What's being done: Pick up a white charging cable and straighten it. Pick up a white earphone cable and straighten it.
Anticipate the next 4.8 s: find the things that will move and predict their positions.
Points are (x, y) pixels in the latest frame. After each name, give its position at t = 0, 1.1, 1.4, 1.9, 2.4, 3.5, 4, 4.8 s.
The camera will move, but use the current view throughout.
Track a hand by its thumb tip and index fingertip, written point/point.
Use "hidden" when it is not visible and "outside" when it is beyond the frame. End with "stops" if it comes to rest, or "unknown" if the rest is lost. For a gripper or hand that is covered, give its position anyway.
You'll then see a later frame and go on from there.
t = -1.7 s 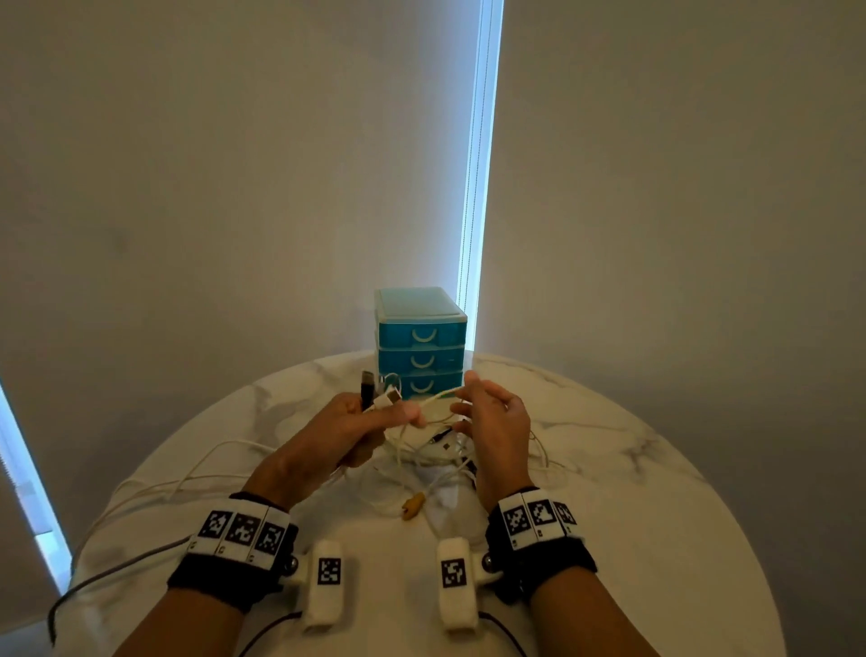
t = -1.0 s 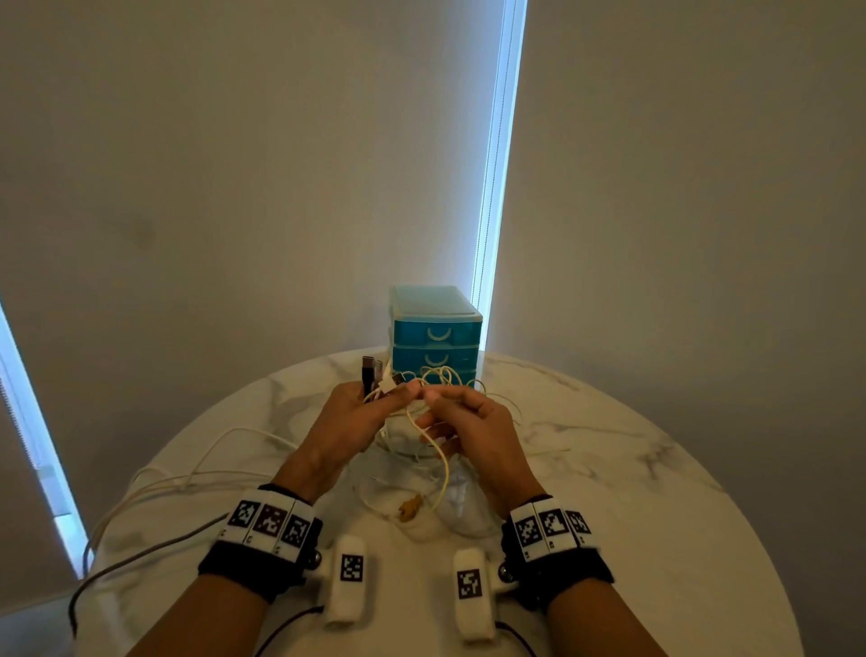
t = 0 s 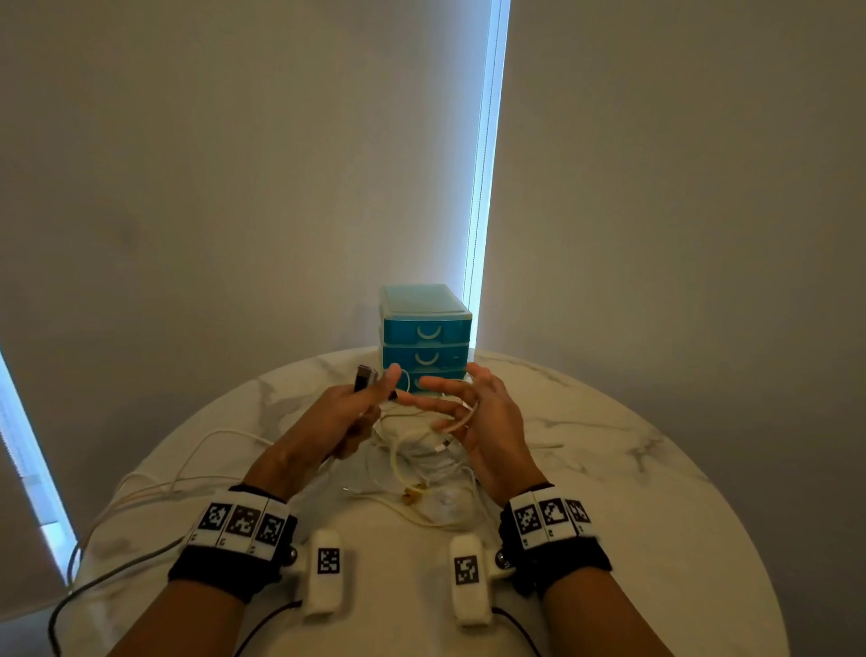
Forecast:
bunch of white cables: (374, 385) (372, 382) (398, 401) (390, 400) (195, 224) (393, 388) (360, 379) (349, 381)
white charging cable: (453, 424) (450, 413) (420, 450) (424, 363) (288, 218) hidden hidden hidden
tangled white earphone cable: (440, 467) (440, 467) (440, 467) (440, 467) (440, 467) (440, 467) (427, 452) (461, 316)
dark gray data cable: (122, 568) (128, 565) (141, 563) (121, 574) (93, 489) (153, 540) (149, 547) (154, 549)
left hand: (397, 366)/(391, 414) (398, 363)/(422, 402) (429, 402)/(429, 414) (421, 398)/(418, 425) (223, 244)/(187, 234) (418, 389)/(404, 407) (383, 373)/(384, 396) (372, 373)/(374, 395)
right hand: (480, 370)/(464, 362) (462, 394)/(456, 379) (432, 388)/(424, 368) (490, 367)/(482, 364) (495, 380)/(476, 377) (478, 388)/(467, 390) (463, 386)/(454, 388) (502, 207)/(514, 199)

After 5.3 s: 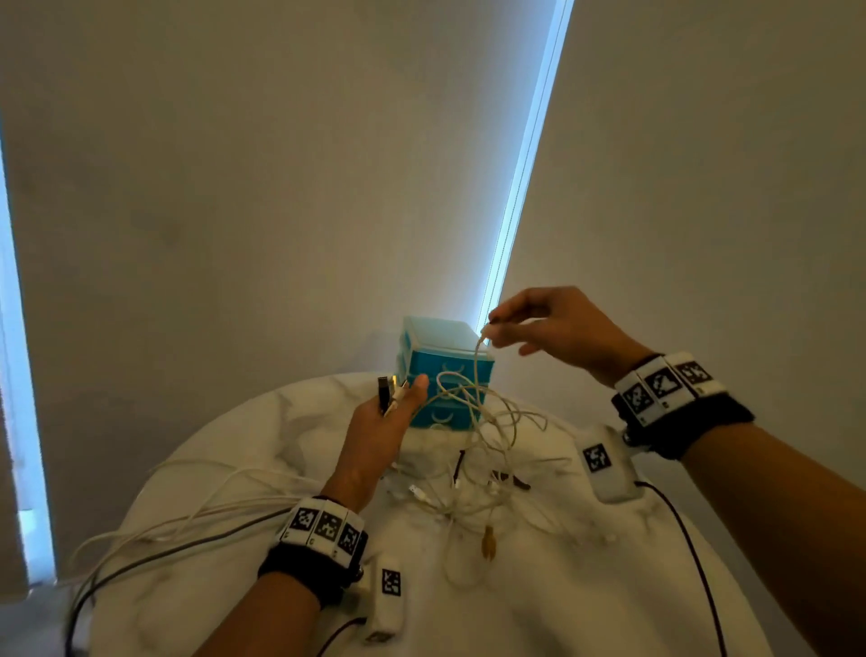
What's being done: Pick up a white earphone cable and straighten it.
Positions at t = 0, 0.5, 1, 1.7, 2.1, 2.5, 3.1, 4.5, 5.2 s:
bunch of white cables: (394, 394) (412, 414) (402, 409) (403, 406) (425, 429) (405, 402) (430, 429) (349, 399) (449, 449)
tangled white earphone cable: (480, 420) (473, 456) (465, 463) (496, 456) (495, 460) (481, 467) (472, 478) (448, 452) (480, 410)
dark gray data cable: (183, 546) (183, 551) (181, 554) (182, 551) (181, 556) (175, 555) (180, 566) (178, 554) (182, 570)
left hand: (421, 381)/(425, 399) (448, 415)/(447, 412) (437, 410)/(435, 417) (446, 416)/(432, 408) (447, 433)/(445, 446) (429, 402)/(444, 411) (449, 432)/(453, 452) (377, 394)/(375, 407) (489, 471)/(476, 480)
right hand: (492, 333)/(496, 321) (460, 391)/(458, 380) (501, 459)/(492, 453) (501, 376)/(503, 380) (484, 384)/(481, 392) (497, 430)/(480, 410) (472, 455)/(475, 450) (456, 408)/(455, 400) (489, 358)/(495, 359)

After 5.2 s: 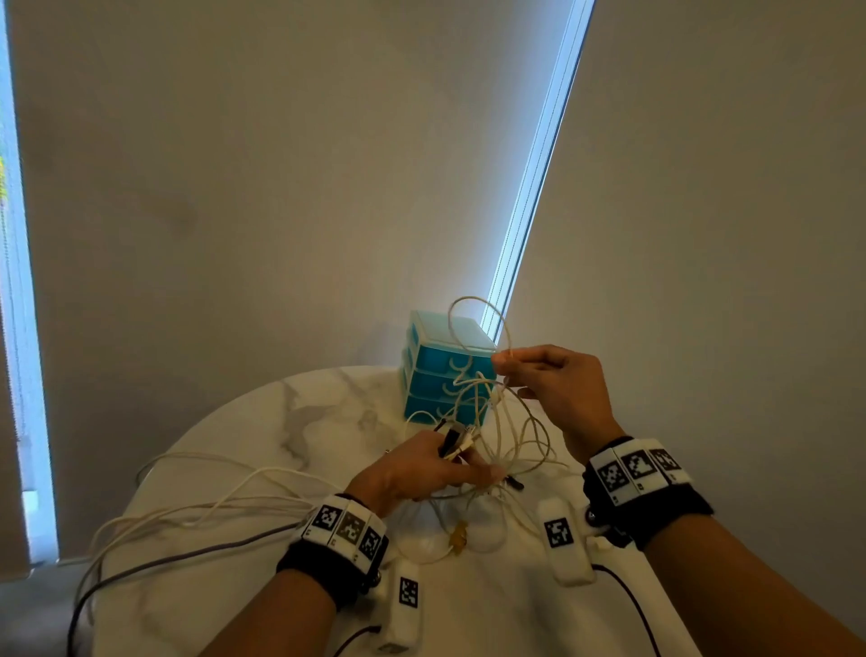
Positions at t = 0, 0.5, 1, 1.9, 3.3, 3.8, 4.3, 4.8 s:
bunch of white cables: (457, 444) (437, 422) (388, 378) (381, 377) (376, 401) (379, 380) (406, 390) (416, 395)
tangled white earphone cable: (494, 406) (485, 427) (463, 423) (447, 448) (482, 458) (477, 460) (479, 485) (469, 506)
white charging cable: (474, 298) (505, 319) (517, 335) hidden (584, 307) (510, 307) (524, 432) (442, 480)
dark gray data cable: (189, 554) (187, 559) (190, 548) (195, 546) (179, 554) (195, 533) stops
left hand: (497, 468)/(483, 476) (459, 429)/(448, 452) (407, 380)/(416, 401) (401, 371)/(416, 383) (399, 402)/(399, 419) (435, 398)/(399, 375) (433, 377)/(436, 398) (442, 393)/(434, 427)
right hand: (501, 355)/(507, 356) (559, 323)/(550, 316) (574, 365)/(579, 335) (478, 433)/(479, 438) (605, 339)/(635, 318) (547, 332)/(548, 325) (504, 378)/(486, 403) (436, 458)/(441, 433)

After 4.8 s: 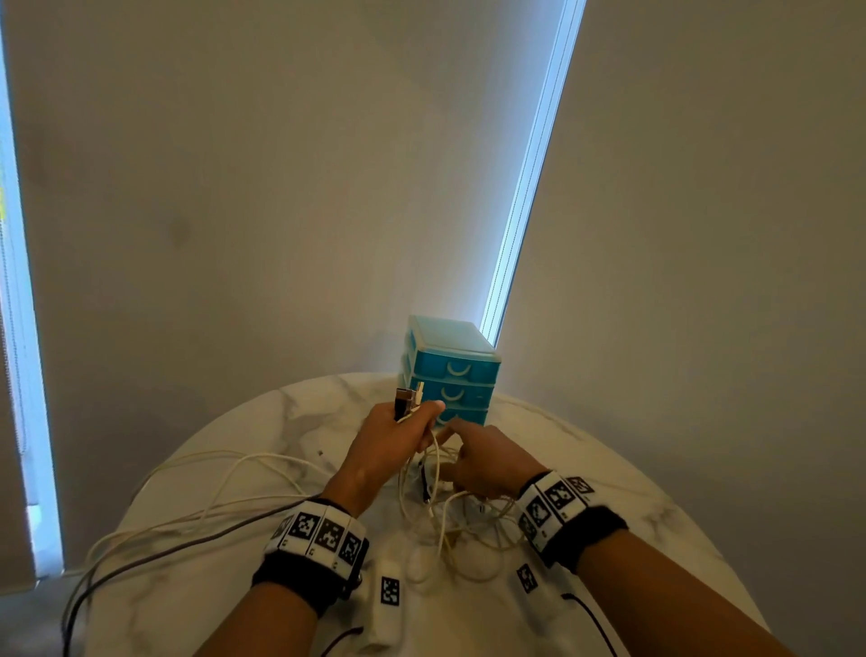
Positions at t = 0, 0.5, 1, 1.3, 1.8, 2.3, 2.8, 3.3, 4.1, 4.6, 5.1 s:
bunch of white cables: (411, 402) (395, 404) (396, 405) (393, 412) (377, 406) (371, 396) (371, 404) (348, 390) (346, 378) (446, 434) (378, 389)
tangled white earphone cable: (467, 515) (456, 513) (463, 521) (469, 503) (464, 496) (461, 508) stops
white charging cable: (440, 488) (428, 479) (433, 490) (448, 452) (472, 426) (479, 376) (444, 391) (417, 428) (489, 384) (456, 385) (438, 407)
dark gray data cable: (189, 543) (179, 552) (181, 555) (176, 556) (175, 560) (168, 559) (161, 557) (158, 566) (170, 555) (194, 557) (187, 559)
left hand: (437, 399)/(430, 434) (425, 393)/(419, 425) (414, 392)/(413, 426) (414, 405)/(411, 440) (395, 391)/(419, 418) (383, 368)/(406, 410) (334, 353)/(387, 407) (369, 358)/(368, 405) (369, 348)/(377, 392) (492, 458)/(485, 454) (426, 377)/(426, 371)
right hand: (434, 466)/(439, 440) (423, 436)/(424, 434) (414, 445)/(432, 477) (448, 423)/(446, 439) (491, 427)/(468, 435) (501, 390)/(478, 390) (481, 350)/(462, 349) (429, 432)/(418, 443) (551, 363)/(545, 366) (509, 371)/(500, 351) (442, 484)/(437, 465)

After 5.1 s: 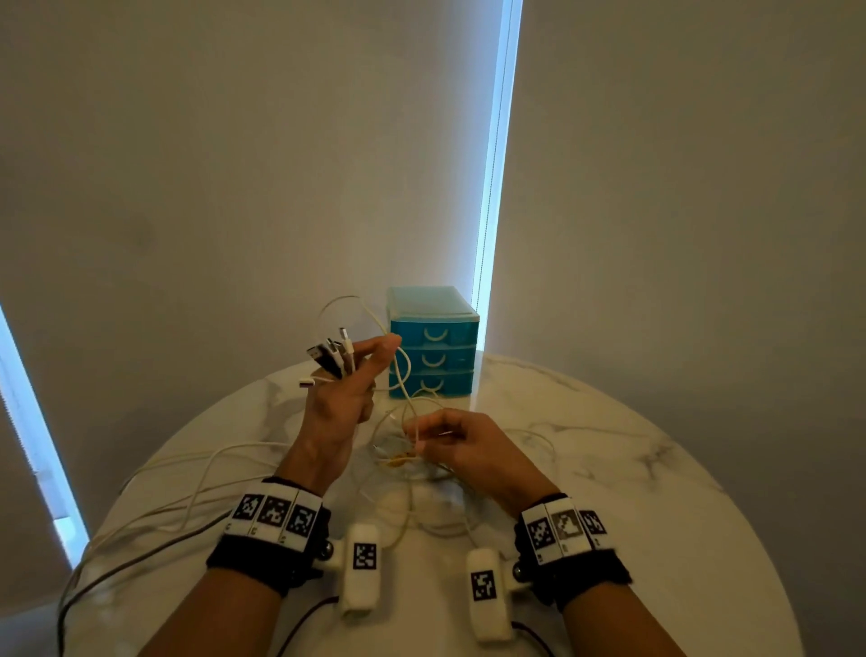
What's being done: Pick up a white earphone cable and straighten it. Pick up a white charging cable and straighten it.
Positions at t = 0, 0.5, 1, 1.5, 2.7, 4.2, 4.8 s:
bunch of white cables: (336, 362) (386, 403) (396, 387) (341, 365) (93, 205) (396, 398) (413, 430)
tangled white earphone cable: (426, 481) (426, 481) (426, 481) (428, 472) (424, 468) (411, 494) (411, 494)
white charging cable: (402, 373) (476, 380) (467, 361) (445, 254) (114, 233) hidden hidden
dark gray data cable: (149, 550) (144, 568) (162, 550) (172, 545) (69, 541) (269, 458) (303, 474)
left hand: (382, 343)/(386, 337) (419, 431)/(416, 431) (439, 401)/(437, 395) (381, 348)/(382, 349) (130, 201)/(107, 217) (382, 437)/(386, 439) (416, 455)/(401, 458)
right hand: (416, 448)/(411, 431) (519, 366)/(509, 358) (485, 366)/(473, 360) (453, 425)/(461, 412) (470, 394)/(471, 389) (411, 404)/(394, 389) (450, 378)/(443, 410)

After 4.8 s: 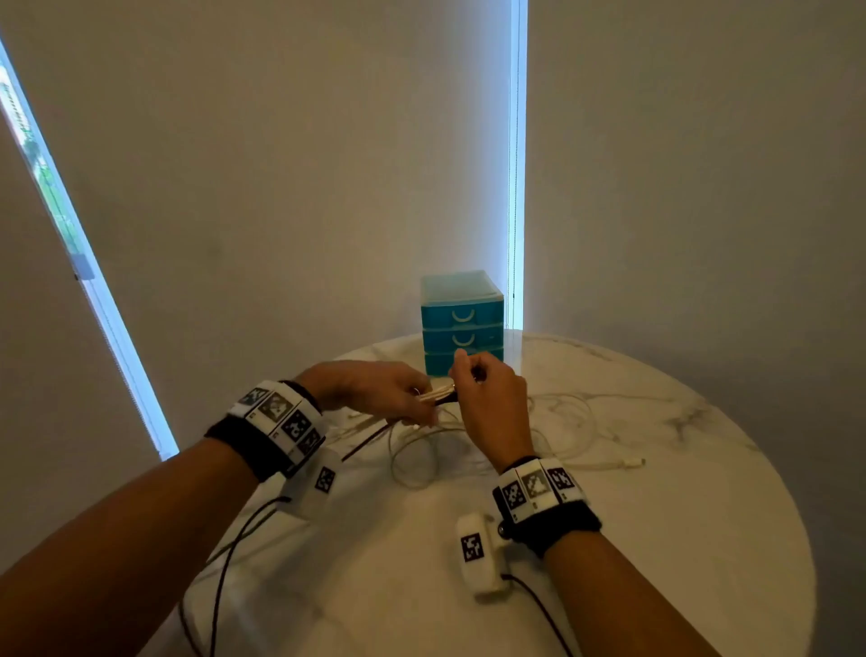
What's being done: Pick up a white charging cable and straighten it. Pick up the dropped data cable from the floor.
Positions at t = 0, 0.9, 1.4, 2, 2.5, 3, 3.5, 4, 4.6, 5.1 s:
bunch of white cables: (433, 398) (424, 396) (432, 402) (412, 393) (284, 422) hidden hidden hidden hidden hidden
dark gray data cable: (359, 448) (314, 502) hidden hidden hidden outside outside hidden hidden hidden
left hand: (437, 419)/(424, 422) (235, 403)/(265, 382) (324, 401)/(321, 401) (400, 382)/(397, 417) (246, 432)/(263, 441) unknown
right hand: (462, 352)/(459, 380) (456, 353)/(451, 381) (454, 362)/(446, 388) (415, 357)/(416, 377) (284, 361)/(247, 396) unknown

